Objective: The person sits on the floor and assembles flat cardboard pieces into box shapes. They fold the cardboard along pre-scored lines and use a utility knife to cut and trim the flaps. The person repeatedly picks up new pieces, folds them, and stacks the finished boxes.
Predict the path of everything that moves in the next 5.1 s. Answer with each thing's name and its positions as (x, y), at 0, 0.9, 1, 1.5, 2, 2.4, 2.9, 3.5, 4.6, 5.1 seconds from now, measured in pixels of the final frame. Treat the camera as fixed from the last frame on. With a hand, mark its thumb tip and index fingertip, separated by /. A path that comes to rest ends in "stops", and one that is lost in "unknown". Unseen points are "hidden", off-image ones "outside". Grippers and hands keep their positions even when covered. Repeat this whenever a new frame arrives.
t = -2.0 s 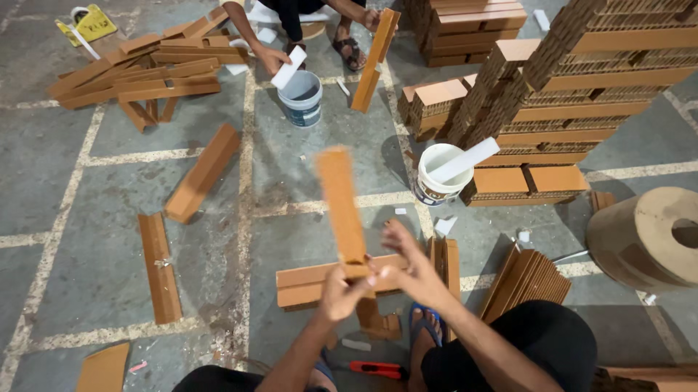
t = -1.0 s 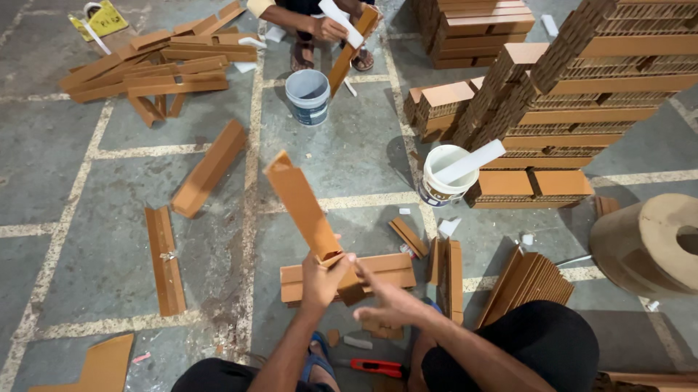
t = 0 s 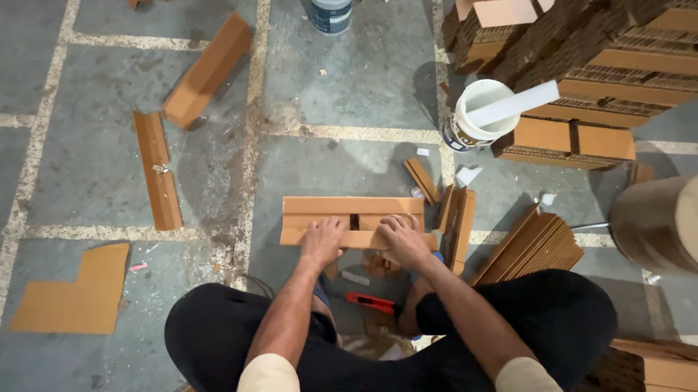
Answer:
honeycomb cardboard block: (353, 212) (348, 178) (347, 176) (354, 183) (351, 206) (342, 211) (355, 199) (351, 167) (353, 192) (343, 192)
left hand: (340, 251)/(343, 225) (333, 231)/(342, 195) (333, 229)/(342, 195) (337, 242)/(342, 198) (302, 223)/(283, 220) (294, 229)/(283, 225) (346, 231)/(325, 201) (343, 239)/(348, 201) (349, 248)/(345, 202) (355, 245)/(350, 200)
right hand: (382, 254)/(379, 229) (372, 239)/(370, 198) (370, 237)/(369, 196) (365, 243)/(367, 200) (413, 219)/(438, 209) (404, 218)/(422, 203) (381, 242)/(399, 200) (374, 237)/(369, 195) (390, 243)/(387, 198) (385, 240)/(385, 195)

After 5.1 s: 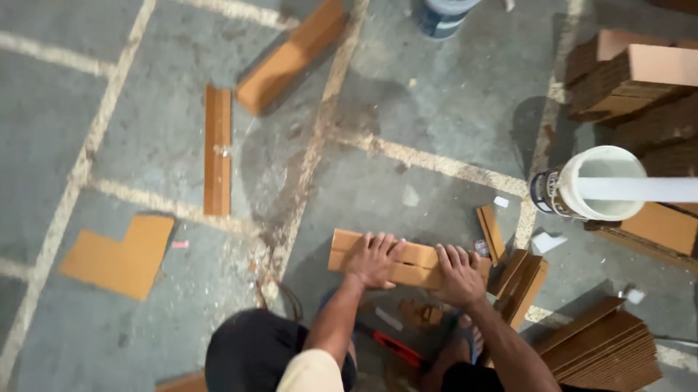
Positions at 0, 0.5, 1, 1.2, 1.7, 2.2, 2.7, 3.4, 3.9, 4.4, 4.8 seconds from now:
left hand: (393, 286)/(401, 239) (384, 256)/(372, 229) (371, 250)/(360, 226) (380, 283)/(383, 236) (375, 281)/(389, 239) (356, 278)/(366, 234) (357, 278)/(362, 231) (396, 285)/(409, 237) (355, 263)/(366, 238) (358, 282)/(366, 234) (363, 280)/(365, 234)
right hand: (427, 292)/(441, 246) (429, 291)/(439, 246) (425, 292)/(436, 243) (424, 291)/(434, 243) (425, 288)/(438, 244) (432, 294)/(443, 246) (426, 289)/(437, 243) (424, 290)/(438, 243) (423, 294)/(438, 247) (415, 280)/(439, 240) (435, 293)/(445, 248)

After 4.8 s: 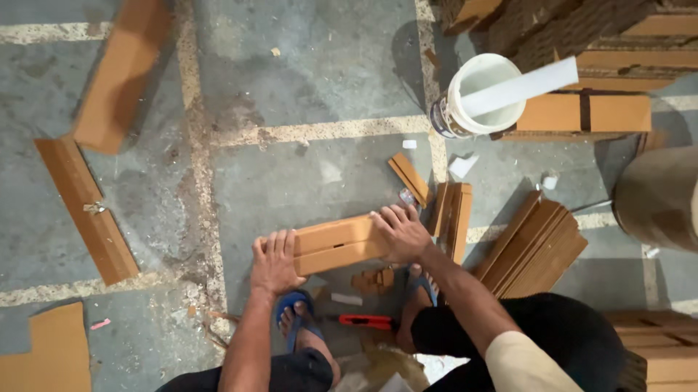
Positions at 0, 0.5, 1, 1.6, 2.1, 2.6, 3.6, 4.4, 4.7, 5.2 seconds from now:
notched cardboard angle strip: (340, 255) (340, 248) (342, 241) (338, 230) (345, 233) (342, 238) (344, 236) (345, 262) (342, 265) (345, 254)
honeycomb cardboard block: (338, 238) (337, 233) (344, 254) (341, 247) (347, 247) (344, 253) (346, 250) (343, 244) (340, 247) (344, 238)
left hand: (307, 275)/(291, 230) (267, 250)/(249, 250) (264, 261)/(261, 267) (324, 230)/(316, 220) (316, 226)/(298, 212) (291, 237)/(272, 227) (319, 230)/(301, 216) (261, 254)/(254, 252) (336, 276)/(311, 233) (327, 271)/(318, 223)
right hand: (380, 258)/(373, 213) (410, 212)/(424, 201) (414, 226)/(421, 220) (330, 220)/(336, 198) (350, 220)/(358, 198) (384, 212)/(392, 194) (351, 242)/(356, 213) (426, 217)/(423, 210) (368, 272)/(376, 221) (366, 258)/(359, 213)

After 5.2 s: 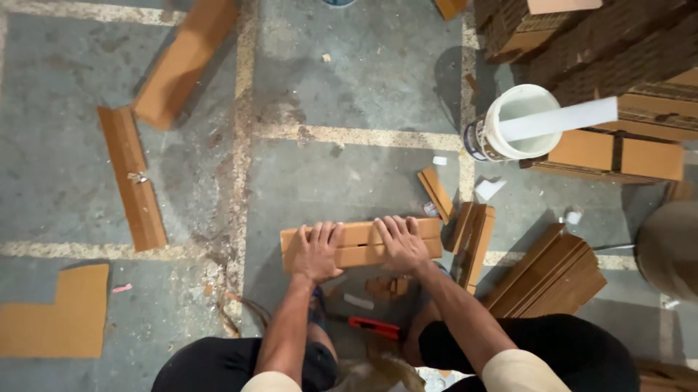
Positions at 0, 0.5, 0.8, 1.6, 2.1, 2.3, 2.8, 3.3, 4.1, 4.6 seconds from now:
notched cardboard angle strip: (361, 255) (353, 254) (401, 284) (401, 284) (401, 284) (401, 284) (401, 284) (401, 284) hidden hidden
honeycomb cardboard block: (361, 240) (350, 236) (350, 230) stops
plain cardboard angle strip: (480, 248) (480, 248) (480, 248) (480, 248) (480, 248) (480, 248) (480, 244) (479, 252) (343, 249) (353, 237)
left hand: (341, 270)/(338, 222) (344, 232)/(316, 212) (408, 250)/(409, 213) (434, 310)/(449, 238) (390, 308)/(380, 223) (322, 225)/(326, 227) (258, 259)/(256, 255) (356, 249)/(346, 223) (262, 228)/(230, 217) (290, 264)/(281, 236)
right hand: (380, 262)/(378, 217) (358, 285)/(366, 250) (432, 254)/(414, 220) (454, 331)/(457, 268) outside outside/(625, 378) (457, 299)/(480, 286) (473, 299)/(472, 284) (380, 264)/(379, 227) (396, 224)/(398, 196)

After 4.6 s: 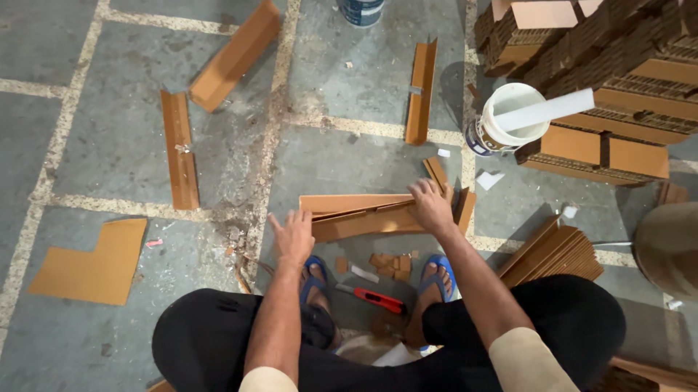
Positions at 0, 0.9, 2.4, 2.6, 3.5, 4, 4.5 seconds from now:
plain cardboard angle strip: (368, 220) (365, 185) (377, 225) (378, 226) (373, 198) (372, 203) (374, 212)
red utility knife: (378, 299) (378, 299) (378, 299) (378, 299) (376, 297) (395, 304) (399, 251)
left hand: (311, 237)/(306, 210) (306, 215)/(307, 211) (307, 220)/(304, 219) (333, 211)/(337, 198) (352, 196)/(355, 194) (355, 199)/(357, 198) (355, 204)/(358, 203)
right hand: (407, 209)/(410, 184) (375, 253)/(406, 227) (443, 217)/(447, 214) (444, 218)/(448, 214) (381, 302)/(375, 291) (401, 308)/(399, 300) (397, 247)/(391, 238)

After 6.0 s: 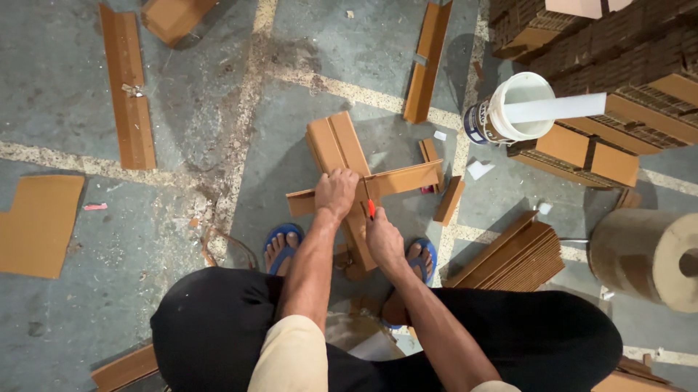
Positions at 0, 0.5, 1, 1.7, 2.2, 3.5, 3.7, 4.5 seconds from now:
honeycomb cardboard block: (349, 191) (349, 191) (349, 191) (353, 202) (361, 202) stops
plain cardboard angle strip: (365, 186) (365, 188) (363, 185) (338, 143) (364, 195) (363, 193) (367, 190) (370, 206)
red utility knife: (372, 211) (364, 196) (400, 222) (394, 217) (402, 222) (370, 197) (375, 191) (369, 293)
left hand: (351, 183)/(354, 183) (351, 184)/(352, 179) (347, 179)/(352, 176) (316, 155)/(316, 143) (355, 186)/(357, 185) (363, 191)/(362, 191) (361, 186)/(360, 185) (351, 222)/(361, 196)
right hand: (368, 220)/(378, 218) (365, 204)/(371, 201) (385, 233)/(394, 226) (394, 230)/(396, 191) (394, 233)/(402, 220) (370, 207)/(377, 204) (371, 202)/(375, 200) (376, 231)/(379, 219)

